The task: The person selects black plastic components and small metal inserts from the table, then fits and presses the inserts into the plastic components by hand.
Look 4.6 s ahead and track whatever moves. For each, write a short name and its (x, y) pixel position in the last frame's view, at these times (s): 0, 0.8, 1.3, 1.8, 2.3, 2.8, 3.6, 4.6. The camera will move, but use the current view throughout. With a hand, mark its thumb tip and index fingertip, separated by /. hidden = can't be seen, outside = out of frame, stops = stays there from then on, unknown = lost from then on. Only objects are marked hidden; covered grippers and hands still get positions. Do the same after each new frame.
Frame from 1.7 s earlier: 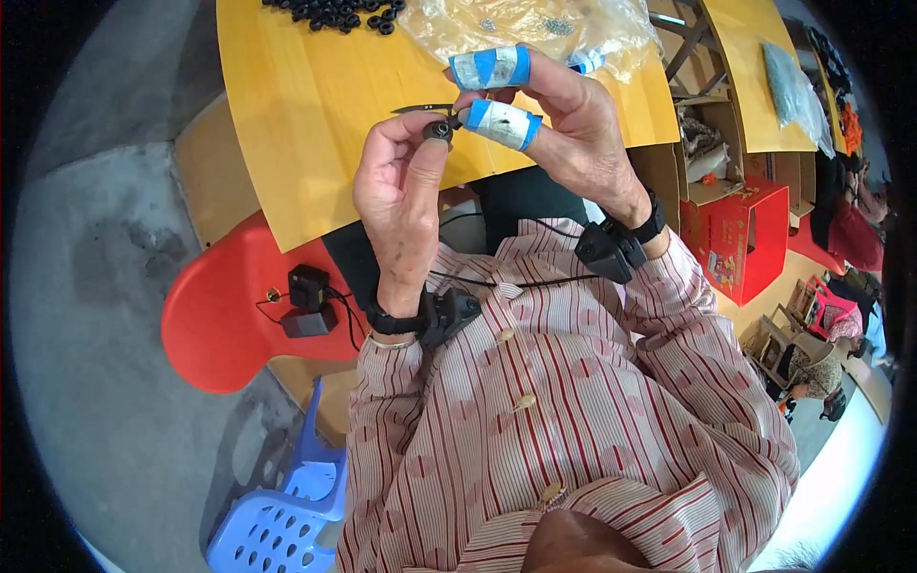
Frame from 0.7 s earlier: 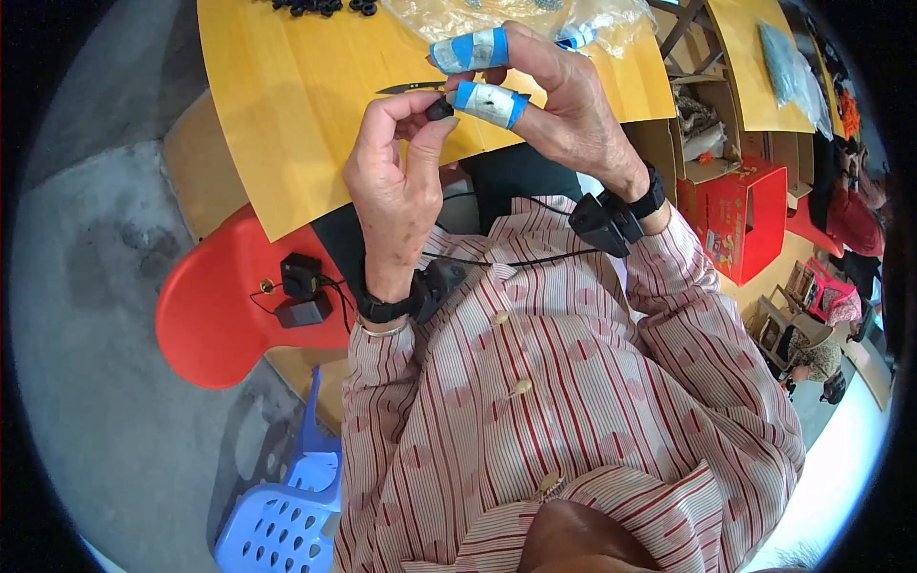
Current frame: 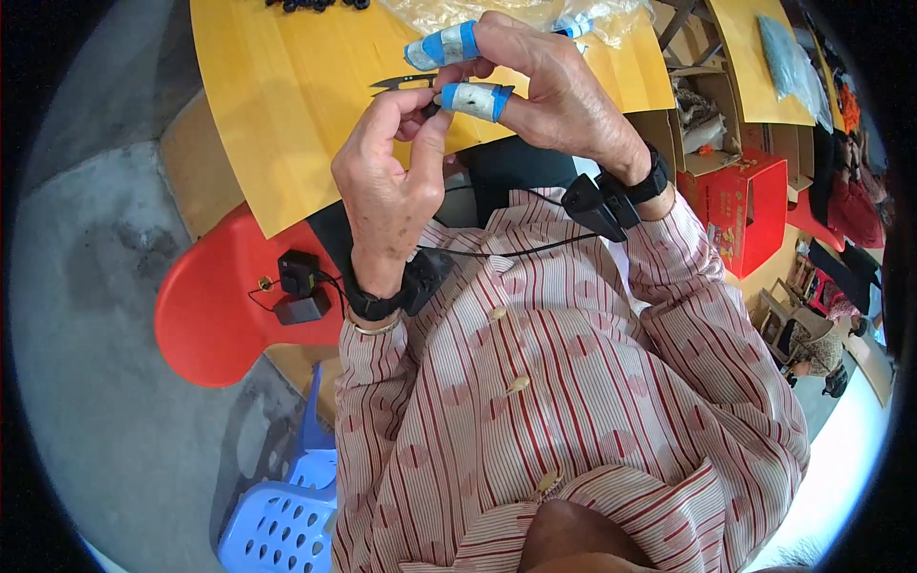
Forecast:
black plastic ring component: (433, 109) (445, 101) (455, 109) (464, 108) (464, 105) (470, 104) (467, 138) hidden
left hand: (442, 114)/(431, 100) (433, 106)/(441, 92) (445, 107)/(453, 98) (444, 106)/(453, 94) (444, 113)/(451, 96) (492, 145)/(446, 50) (486, 180)/(481, 95) (400, 147)/(397, 115)
right hand: (455, 96)/(440, 63) (467, 113)/(446, 74) (471, 124)/(460, 88) (469, 130)/(470, 84) (475, 128)/(475, 81) (469, 132)/(482, 93) (477, 164)/(481, 123) (686, 125)/(693, 115)

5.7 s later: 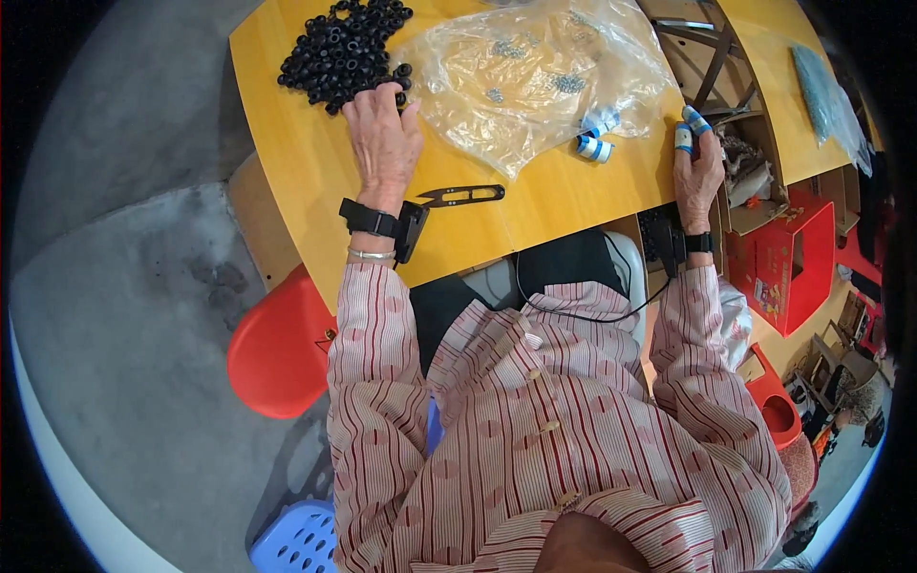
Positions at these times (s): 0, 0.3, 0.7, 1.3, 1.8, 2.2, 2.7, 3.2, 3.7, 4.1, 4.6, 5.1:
handful of black plastic components: hidden hidden (374, 128) (341, 116) (400, 74) (401, 88) (365, 64) hidden hidden hidden hidden hidden
small black plastic piece: hidden hidden hidden hidden hidden hidden hidden hidden hidden hidden (361, 124) (372, 139)
left hand: (416, 108)/(400, 89) (410, 113)/(407, 103) (378, 110)/(375, 110) (308, 98)/(320, 93) (413, 79)/(395, 62) (418, 89)/(400, 78) (352, 45)/(378, 46) outside (275, 101)/(286, 100) (333, 116)/(328, 104) (362, 135)/(360, 108) (354, 155)/(345, 130)

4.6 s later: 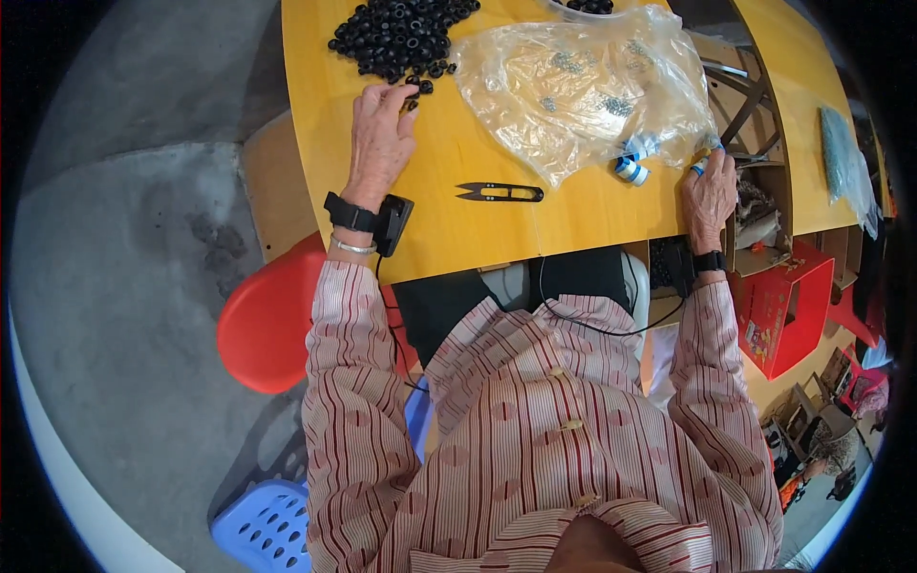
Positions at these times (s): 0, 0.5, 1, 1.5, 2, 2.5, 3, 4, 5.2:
handful of black plastic components: hidden (401, 125) (408, 134) (389, 139) (356, 117) (410, 77) (333, 116) (316, 107) (346, 81)
small black plastic piece: (411, 105) (420, 121) stops
left hand: (409, 116)/(413, 90) (398, 134)/(394, 107) (425, 140)/(411, 96) (401, 140)/(391, 127) (342, 84)/(365, 89) (418, 80)/(405, 69) (325, 93)/(339, 97) (303, 77)/(329, 75) (340, 50)/(360, 48)

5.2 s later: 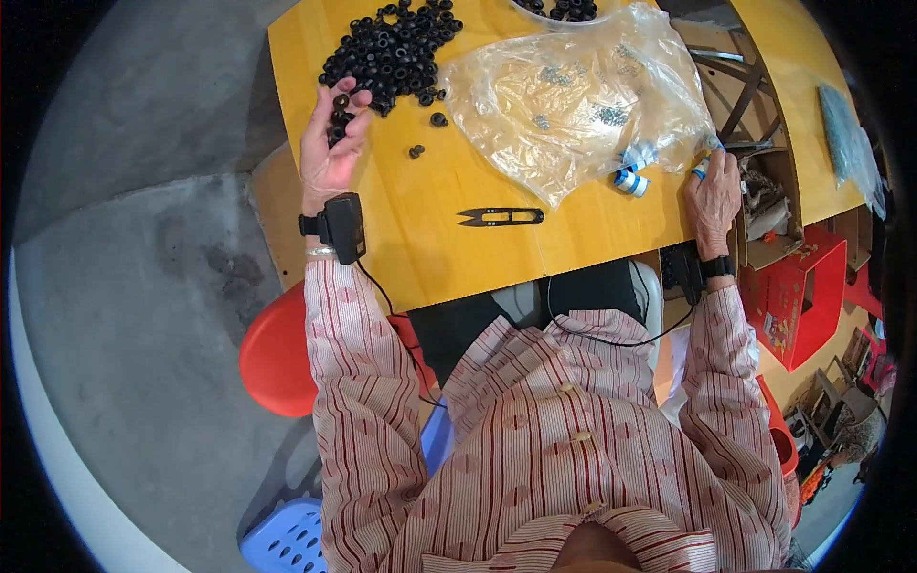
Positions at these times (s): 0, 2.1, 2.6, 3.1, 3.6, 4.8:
handful of black plastic components: hidden hidden (425, 92) (411, 103) hidden (334, 85)
left hand: (329, 88)/(348, 84) (413, 12)/(422, 14) (428, 102)/(416, 95) (404, 104)/(409, 96) (361, 80)/(369, 76) (332, 57)/(343, 53)

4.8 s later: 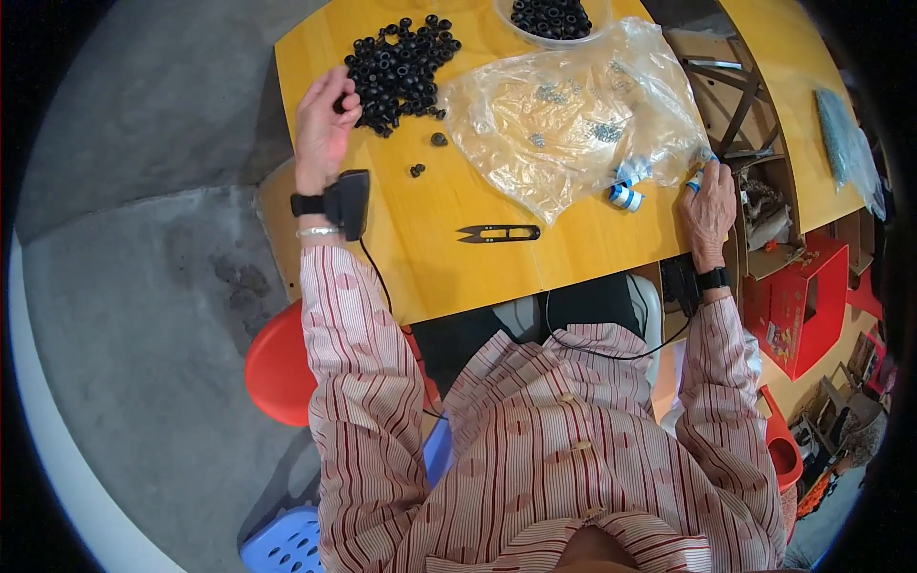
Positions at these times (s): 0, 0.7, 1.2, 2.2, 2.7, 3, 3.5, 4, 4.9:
handful of black plastic components: (340, 103) (382, 82) (507, 4) hidden hidden hidden hidden hidden hidden
black plastic ring component: (438, 139) (438, 139) (438, 139) (438, 139) (442, 143) (460, 194) (483, 252) (492, 258) (487, 252)
left hand: (338, 76)/(348, 71) (388, 52)/(391, 56) outside (427, 157)/(419, 141) (443, 147)/(443, 131) (463, 199)/(456, 184) (484, 253)/(479, 236) (494, 259)/(494, 243) (482, 249)/(485, 236)
right hand: (697, 183)/(707, 165) (693, 184)/(703, 168) (688, 185)/(700, 167) (697, 176)/(707, 160) (694, 174)/(706, 158) (715, 177)/(725, 162) (517, 252)/(507, 211) (512, 262)/(503, 223) (505, 258)/(498, 223)

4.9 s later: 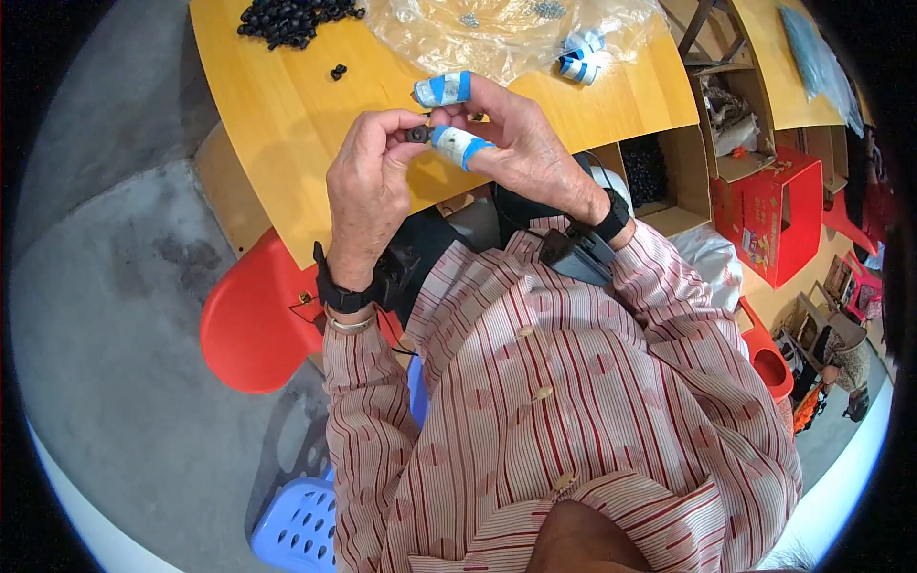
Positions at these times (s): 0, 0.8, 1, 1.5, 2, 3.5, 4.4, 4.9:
black plastic ring component: (417, 135) (357, 127) (372, 112) (369, 110) stops
small black plastic plug: hidden hidden (451, 94) (474, 64) stops
left hand: (414, 138)/(415, 120) (368, 134)/(363, 118) (375, 119)/(369, 103) (371, 116)/(367, 105) stops
right hand: (441, 139)/(428, 102) (471, 125)/(463, 88) (468, 98)/(458, 73) (501, 72)/(492, 51) (515, 26)/(505, 7) (500, 32)/(491, 10) outside (543, 14)/outside

